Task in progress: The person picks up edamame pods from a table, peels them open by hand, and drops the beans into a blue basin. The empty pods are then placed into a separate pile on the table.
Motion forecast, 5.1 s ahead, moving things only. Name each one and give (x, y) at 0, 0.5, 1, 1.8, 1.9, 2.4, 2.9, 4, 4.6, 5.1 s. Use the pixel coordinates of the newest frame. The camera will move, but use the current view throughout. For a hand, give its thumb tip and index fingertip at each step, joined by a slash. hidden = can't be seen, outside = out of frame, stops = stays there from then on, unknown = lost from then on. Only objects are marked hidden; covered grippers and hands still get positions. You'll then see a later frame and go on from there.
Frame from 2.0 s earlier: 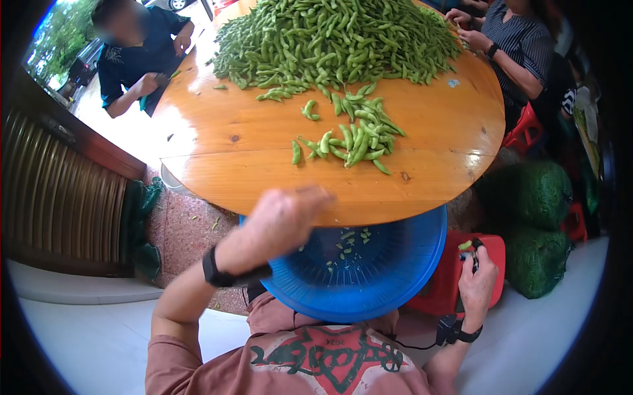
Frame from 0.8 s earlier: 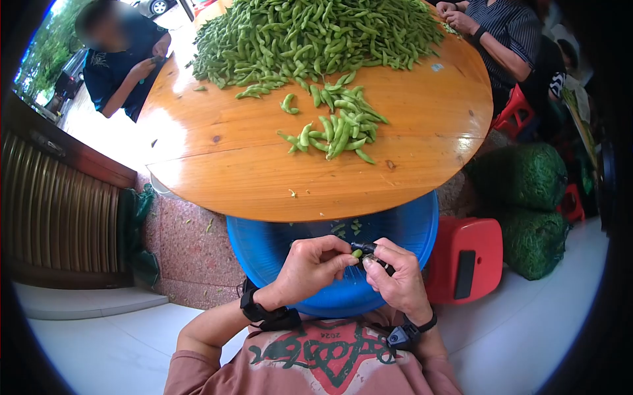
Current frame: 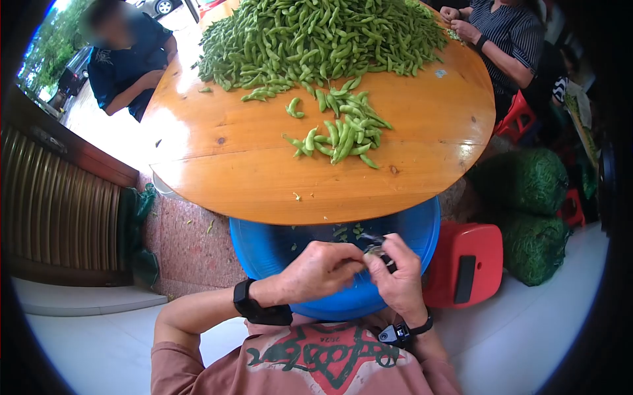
green edamame pod: (310, 139) hidden hidden (357, 165) (352, 160) (328, 161) (353, 149) hidden hidden hidden
green edamame pod: hidden hidden hidden (327, 150) (327, 150) (327, 150) (327, 150) hidden (344, 151) (354, 176)
left hand: (358, 268)/(363, 264) (317, 149)/(302, 145) (312, 142)/(308, 134) (343, 163)/(351, 168) (340, 158)/(350, 162) (318, 165)/(314, 182) (348, 149)/(348, 162) (318, 152)/(328, 142) (332, 155)/(329, 161) (338, 168)/(341, 168)
right hand: (368, 259)/(371, 253) (466, 233)/(466, 234) (382, 153)/(381, 156) (369, 156)/(358, 156) (366, 155)/(352, 153) (340, 165)/(331, 164) (363, 160)/(364, 153) (465, 196)/(468, 194) (362, 152)/(363, 151) (363, 165)/(354, 167)

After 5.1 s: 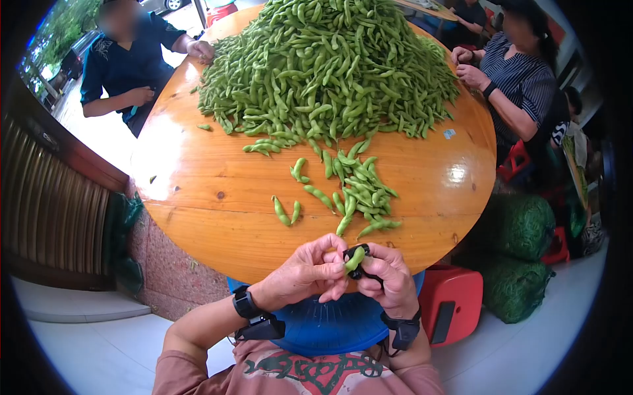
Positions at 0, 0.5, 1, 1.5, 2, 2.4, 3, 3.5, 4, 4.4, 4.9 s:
green edamame pod: (354, 260) (347, 258) (333, 251) (358, 283) hidden hidden hidden hidden hidden hidden hidden
green edamame pod: (344, 224) (344, 224) (344, 224) (344, 224) (346, 238) (347, 250) (355, 280) (351, 273) (344, 268) (431, 295) hidden
green edamame pod: (280, 210) (280, 210) (280, 210) (280, 210) (280, 210) (280, 210) (280, 210) (280, 210) (280, 210) (280, 210) (339, 264)
left hand: (342, 263)/(344, 258) (344, 265)/(348, 250) (331, 248)/(342, 244) (344, 292)/(356, 288) (342, 236)/(334, 227) (334, 264)/(334, 256) (338, 281)/(341, 288) (349, 278)/(351, 274) (344, 278)/(353, 269) (290, 248)/(300, 237) (329, 269)/(325, 266)
right hand: (365, 258)/(356, 259) (354, 270)/(357, 267) (336, 269)/(339, 261) (376, 286)/(369, 291) (431, 279)/(431, 274) (359, 266)/(353, 267) (364, 278)/(354, 281) (360, 284)/(363, 282) (354, 276)/(355, 273) (449, 297)/(451, 289) (349, 274)/(342, 271)

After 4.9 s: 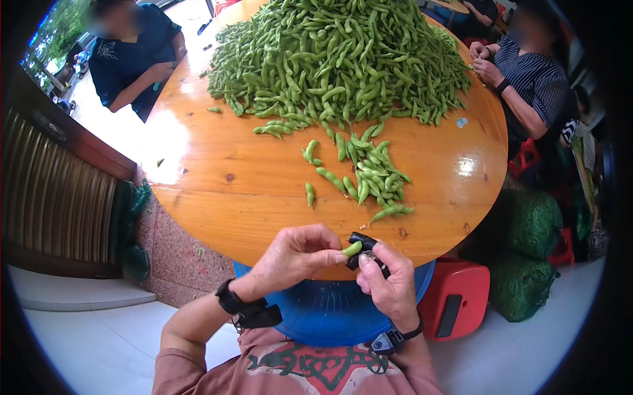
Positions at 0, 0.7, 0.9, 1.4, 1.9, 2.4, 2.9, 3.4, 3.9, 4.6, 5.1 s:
green edamame pod: (351, 249) (356, 270) (361, 262) (356, 266) (350, 265) (373, 283) (365, 282) (350, 292) hidden hidden hidden
short green edamame pod: (310, 194) (310, 194) (310, 194) (310, 194) (310, 194) (310, 194) (310, 194) (310, 194) (310, 194) (310, 194) (345, 220)
left hand: (341, 254)/(337, 251) (362, 277)/(354, 275) (359, 272)/(350, 266) (351, 261)/(361, 274) (346, 270)/(354, 268) (354, 283)/(358, 283) (356, 283)/(357, 280) (344, 302)/(359, 291) (288, 334)/(296, 324) (308, 207)/(297, 205) (340, 231)/(336, 226)
right hand: (361, 260)/(354, 256) (368, 270)/(361, 271) (369, 270)/(369, 266) (364, 274)/(365, 268) (358, 277)/(359, 268) (395, 282)/(394, 271) (359, 295)/(373, 274) (351, 306)/(354, 290) (467, 283)/(472, 278) (389, 234)/(388, 225) (358, 235)/(347, 232)

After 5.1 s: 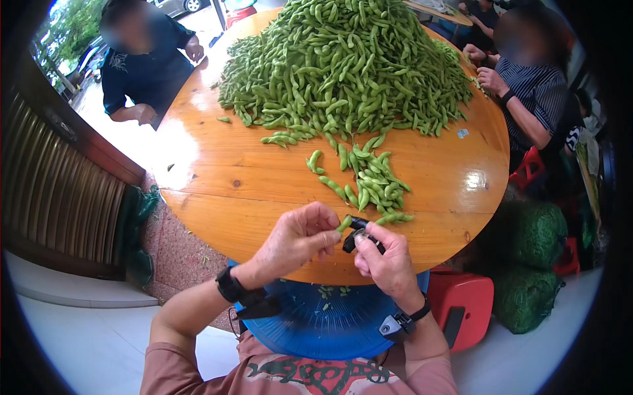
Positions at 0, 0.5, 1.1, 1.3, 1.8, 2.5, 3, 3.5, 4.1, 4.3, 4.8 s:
short green edamame pod: (344, 224) (349, 247) (358, 265) (351, 255) (352, 247) (446, 286) hidden hidden hidden hidden hidden
long green edamame pod: (333, 187) (333, 187) (333, 187) (333, 187) (333, 187) (333, 187) (330, 195) (356, 249) (357, 263) (356, 260) (358, 277)
left hand: (339, 235)/(335, 230) (345, 257)/(338, 255) (354, 267)/(354, 258) (343, 256)/(353, 248) (350, 251)/(363, 239) (338, 303)/(350, 296) (321, 200)/(324, 193) (346, 255)/(346, 251) (346, 264)/(342, 271) (345, 265)/(341, 270) (343, 269)/(345, 279)
right hand: (357, 239)/(346, 236) (357, 257)/(348, 255) (358, 272)/(356, 274) (358, 266)/(357, 264) (358, 258)/(359, 250) (463, 290)/(460, 283) (405, 260)/(401, 253) (363, 261)/(353, 261) (368, 269)/(356, 266) (363, 274)/(352, 267) (368, 276)/(358, 275)

